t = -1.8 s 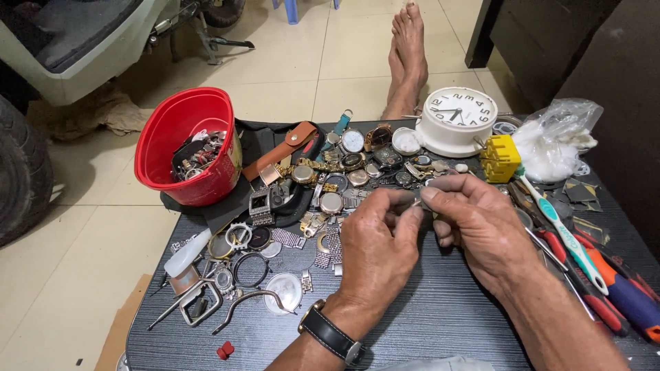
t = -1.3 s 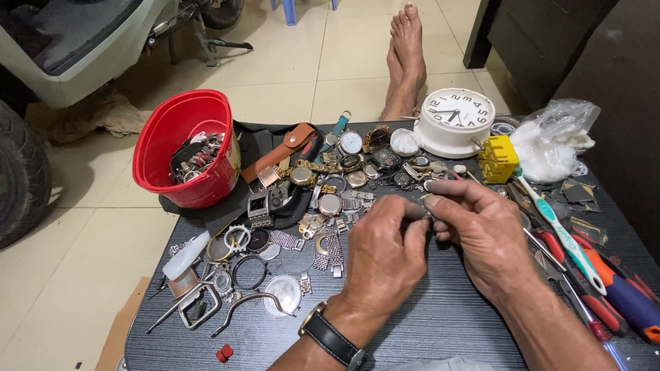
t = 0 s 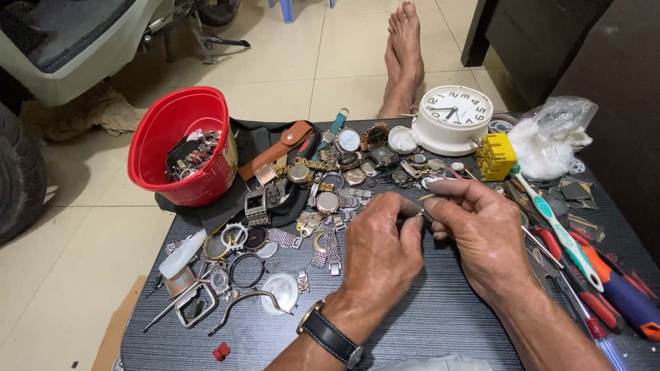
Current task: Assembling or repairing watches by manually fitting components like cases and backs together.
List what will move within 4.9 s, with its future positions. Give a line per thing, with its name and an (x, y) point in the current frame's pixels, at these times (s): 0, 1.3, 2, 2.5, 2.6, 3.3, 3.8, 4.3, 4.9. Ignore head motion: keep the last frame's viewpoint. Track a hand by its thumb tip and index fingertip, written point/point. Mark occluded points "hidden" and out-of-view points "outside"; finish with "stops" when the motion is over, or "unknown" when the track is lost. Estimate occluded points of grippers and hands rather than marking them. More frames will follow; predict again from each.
left hand: (412, 220)/(413, 223) (413, 221)/(413, 222) (412, 219)/(412, 220) (411, 218)/(410, 221) (412, 216)/(409, 218) (417, 216)/(415, 213) (425, 217)/(419, 226) (420, 222)/(423, 219) (419, 218)/(421, 219)

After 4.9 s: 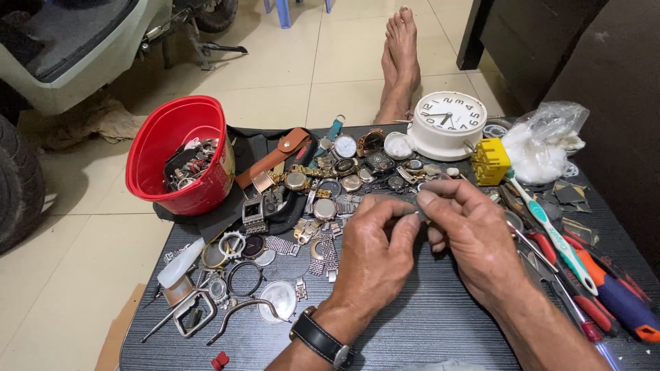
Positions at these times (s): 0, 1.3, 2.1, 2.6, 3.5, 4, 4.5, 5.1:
small gold watch case ring: (421, 213) (433, 219) (419, 226) (419, 224) (415, 221) stops
small piece of grey sandpaper: (423, 209) hidden (414, 206) (415, 203) (415, 200) (409, 200) (411, 201) (414, 203)
left hand: (414, 222)/(416, 224) (423, 232)/(428, 227) (407, 219)/(401, 204) (407, 217)/(403, 206) (403, 215)/(406, 213) (399, 217)/(403, 213) (403, 218)/(408, 212) (403, 215)/(408, 209)
right hand: (425, 202)/(421, 193) (434, 191)/(429, 191) (424, 203)/(424, 192) (427, 208)/(420, 195) (425, 200)/(424, 189) (418, 206)/(416, 200) (422, 205)/(418, 194) (424, 206)/(420, 188)

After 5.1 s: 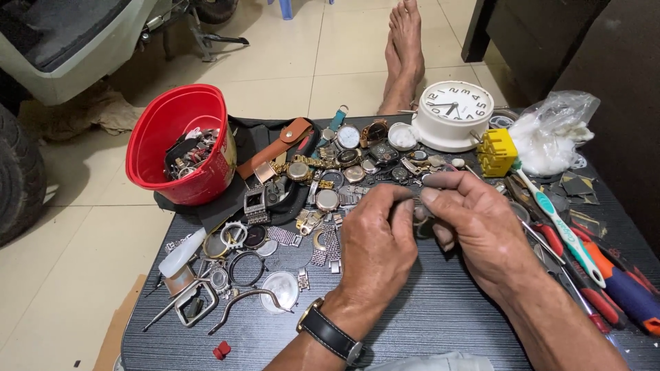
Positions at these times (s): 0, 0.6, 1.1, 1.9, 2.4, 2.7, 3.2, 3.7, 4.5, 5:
small piece of grey sandpaper: (419, 195) (421, 192) (424, 191) (428, 191) (436, 212) (435, 213) (425, 198) (416, 193) stops
left hand: (408, 206)/(413, 200) (405, 208)/(408, 202) (414, 212)/(420, 208) (417, 216)/(412, 193) (424, 220)/(416, 191) (419, 212)/(419, 205) (416, 210)/(411, 211) (407, 209)/(406, 207) (410, 213)/(408, 214) (406, 213)/(405, 208)
right hand: (429, 198)/(425, 180) (430, 193)/(429, 182) (433, 191)/(430, 185) (428, 200)/(424, 176) (439, 195)/(438, 181) (442, 194)/(443, 185) (432, 196)/(432, 183) (421, 204)/(419, 184) (425, 198)/(427, 178) (423, 200)/(426, 181)

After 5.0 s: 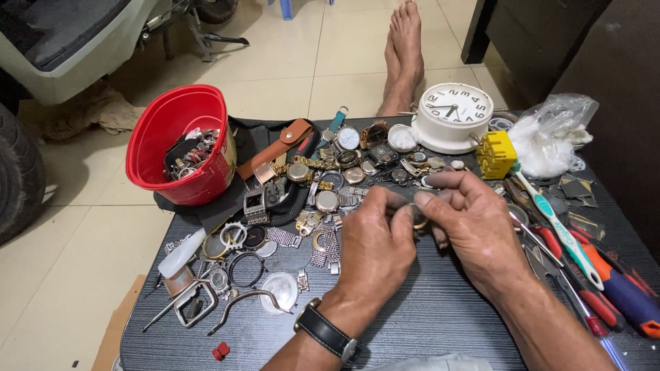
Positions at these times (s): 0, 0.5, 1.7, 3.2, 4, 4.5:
left hand: (406, 214)/(404, 209) (402, 213)/(402, 204) (405, 216)/(409, 208) (400, 217)/(394, 184) (403, 217)/(397, 182) (396, 211)/(382, 179)

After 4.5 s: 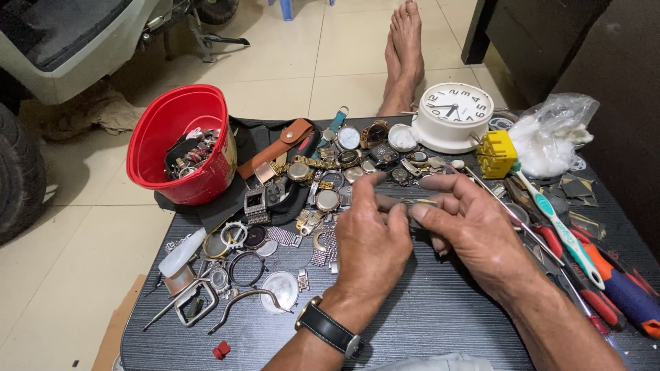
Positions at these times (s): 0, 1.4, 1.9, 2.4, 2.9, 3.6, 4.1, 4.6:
small gold watch case ring: (411, 218) (424, 222) (415, 216) (410, 211) (416, 208) (406, 208) (412, 211) (419, 217)
small piece of grey sandpaper: (411, 204) (410, 197) (418, 203) (421, 200) (425, 195) (419, 196) (423, 194) (410, 193)
left hand: (397, 211)/(384, 179) (407, 219)/(399, 179) (398, 211)/(388, 177) (397, 209)/(387, 178) (408, 208)/(410, 199) (398, 210)/(399, 197) (402, 203)/(405, 189) (404, 207)/(403, 181)
right hand: (419, 214)/(419, 187) (423, 202)/(420, 191) (427, 209)/(425, 188) (422, 213)/(420, 195) (429, 198)/(430, 183) (418, 213)/(424, 191) (422, 209)/(421, 190) (421, 201)/(422, 191)

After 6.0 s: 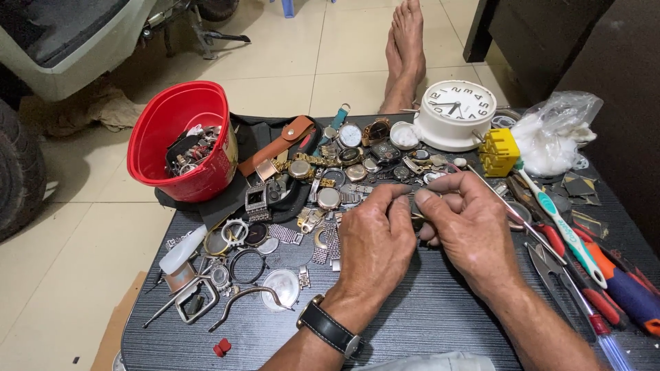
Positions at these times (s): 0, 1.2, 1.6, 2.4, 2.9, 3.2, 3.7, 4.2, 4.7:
small piece of grey sandpaper: (417, 209) (414, 217) (412, 216) (432, 199) (417, 199) (414, 218) (416, 212) stops
right hand: (423, 201)/(428, 190) (421, 212)/(428, 180) (417, 210)/(424, 187) (439, 193)/(443, 181) (425, 198)/(430, 189) (418, 212)/(425, 189) (420, 201)/(428, 188) stops

